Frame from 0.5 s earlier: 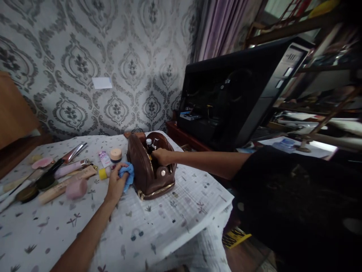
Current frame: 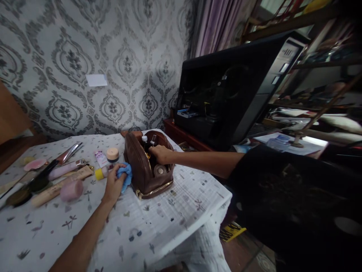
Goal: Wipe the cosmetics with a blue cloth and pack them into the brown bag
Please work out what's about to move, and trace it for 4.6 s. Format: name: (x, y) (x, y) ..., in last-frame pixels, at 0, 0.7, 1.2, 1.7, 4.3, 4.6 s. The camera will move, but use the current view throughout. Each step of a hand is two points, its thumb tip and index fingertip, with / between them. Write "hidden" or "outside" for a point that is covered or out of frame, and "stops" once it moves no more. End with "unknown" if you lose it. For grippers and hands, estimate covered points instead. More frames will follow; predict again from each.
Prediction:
right hand: (156, 159)/(150, 154) (153, 149)/(152, 138) (151, 151)/(151, 140) (155, 149)/(151, 136) unknown

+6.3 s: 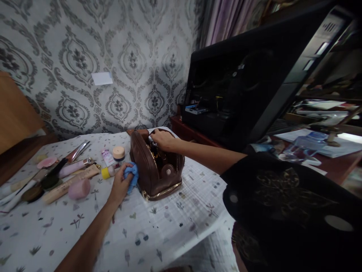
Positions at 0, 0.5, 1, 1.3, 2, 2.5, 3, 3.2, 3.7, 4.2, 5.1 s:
blue cloth: (132, 175) (132, 175) (131, 175) (131, 174) (132, 174) (131, 174) (132, 174) (132, 173) (107, 162) (101, 179) (98, 189)
small jar with yellow lid: (107, 172) (107, 172) (107, 172) (107, 172) (107, 172) (107, 172) (107, 172) (107, 172) (107, 172) (107, 185) (104, 192)
left hand: (134, 174)/(133, 169) (134, 174)/(132, 168) (133, 174)/(132, 169) (133, 174)/(133, 168) (134, 174)/(133, 169) (133, 174)/(133, 169) (133, 174)/(133, 168) (133, 174)/(133, 168) (104, 170)/(107, 163) (101, 176)/(107, 172) (100, 180)/(103, 179)
right hand: (158, 142)/(153, 139) (159, 154)/(153, 134) (157, 154)/(152, 135) (155, 153)/(157, 153) (164, 159)/(165, 161) (160, 158)/(160, 155) (161, 156)/(161, 155) (159, 156)/(160, 159) (163, 196)/(160, 203) (124, 211)/(118, 189) (101, 200)/(106, 189)

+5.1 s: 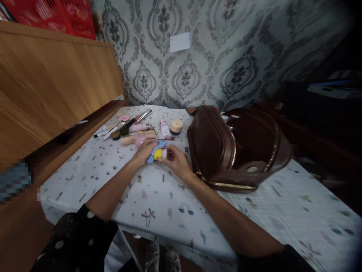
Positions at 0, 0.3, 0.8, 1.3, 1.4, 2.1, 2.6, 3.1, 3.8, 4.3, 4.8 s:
blue cloth: (156, 150) (157, 148) (162, 149) (159, 149) (159, 149) (158, 148) (155, 157) (156, 155) (157, 148) (162, 157) (157, 155)
small jar with yellow lid: (160, 154) (166, 148) (171, 146) (167, 145) (167, 145) (166, 143) (165, 146) (166, 146) (167, 146) (173, 147) (167, 153)
left hand: (158, 143)/(160, 144) (161, 139)/(161, 143) (167, 144)/(169, 142) (168, 146)/(167, 144) (168, 146)/(167, 145) (164, 142)/(166, 135) (163, 142)/(164, 144) (165, 143)/(165, 143) (163, 140)/(162, 141) (165, 141)/(168, 145) (161, 139)/(163, 147)
right hand: (157, 159)/(162, 153) (165, 149)/(168, 148) (166, 150)/(172, 142) (165, 152)/(167, 140) (165, 152)/(167, 140) (165, 150)/(170, 141) (164, 151)/(167, 143) (167, 146)/(169, 148) (163, 151)/(168, 147) (165, 149)/(173, 143) (160, 154)/(165, 150)

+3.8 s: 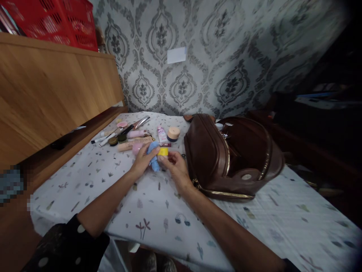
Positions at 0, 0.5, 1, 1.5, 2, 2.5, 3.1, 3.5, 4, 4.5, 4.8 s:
blue cloth: (153, 155) (158, 164) (154, 162) (157, 158) (170, 165) (191, 177) (221, 201) (220, 200) (223, 203) stops
small jar with yellow lid: (163, 153) (169, 154) (163, 159) (166, 161) (160, 158) (212, 142) (227, 147) hidden hidden hidden hidden
left hand: (159, 147)/(159, 148) (161, 147)/(164, 151) (157, 146)/(160, 154) (164, 154)/(162, 151) unknown
right hand: (159, 157)/(165, 154) (161, 156)/(169, 150) (156, 161)/(162, 157) (168, 150)/(165, 158) (156, 162)/(159, 151) (212, 149)/(213, 128) (227, 156)/(220, 147) (220, 158)/(219, 155) (225, 150)/(219, 147) (219, 157)/(218, 153) (223, 154)/(220, 152)

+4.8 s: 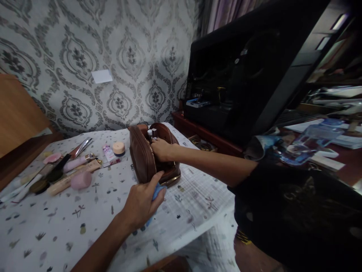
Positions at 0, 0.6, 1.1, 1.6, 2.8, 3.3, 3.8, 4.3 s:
blue cloth: (157, 193) (153, 194) (122, 192) (96, 181) hidden (103, 182) (99, 181) (108, 177)
round pink jar: (81, 181) (81, 181) (81, 181) (81, 181) (110, 189) (111, 190) (112, 186) (116, 183)
left hand: (163, 187)/(163, 173) (159, 190)/(162, 174) (128, 182)/(130, 185) (98, 173)/(100, 173) unknown
right hand: (155, 154)/(154, 153) (169, 180)/(165, 178) (156, 201)/(148, 204) (102, 201)/(103, 206) (106, 198)/(110, 178) (107, 201)/(110, 180) (105, 198)/(110, 183) (107, 192)/(115, 180)

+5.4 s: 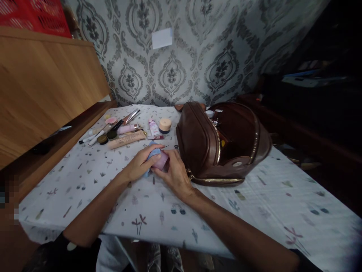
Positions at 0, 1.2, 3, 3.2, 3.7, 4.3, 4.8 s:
blue cloth: (153, 156) (159, 155) (159, 157) (156, 160) (159, 152) (151, 167) (152, 153)
round pink jar: (161, 160) (166, 158) (168, 158) (165, 157) (169, 156) (162, 163) (163, 152)
left hand: (160, 155)/(165, 147) (170, 165)/(166, 147) (170, 168)/(168, 146) (156, 149)/(159, 139) (165, 159)/(167, 142) (154, 144)/(166, 150) (164, 155)/(160, 145)
right hand: (155, 167)/(159, 154) (176, 143)/(165, 164) (175, 141)/(168, 162) (168, 146)/(165, 152) (173, 145)/(163, 156) (166, 147)/(153, 160) (170, 144)/(161, 147)

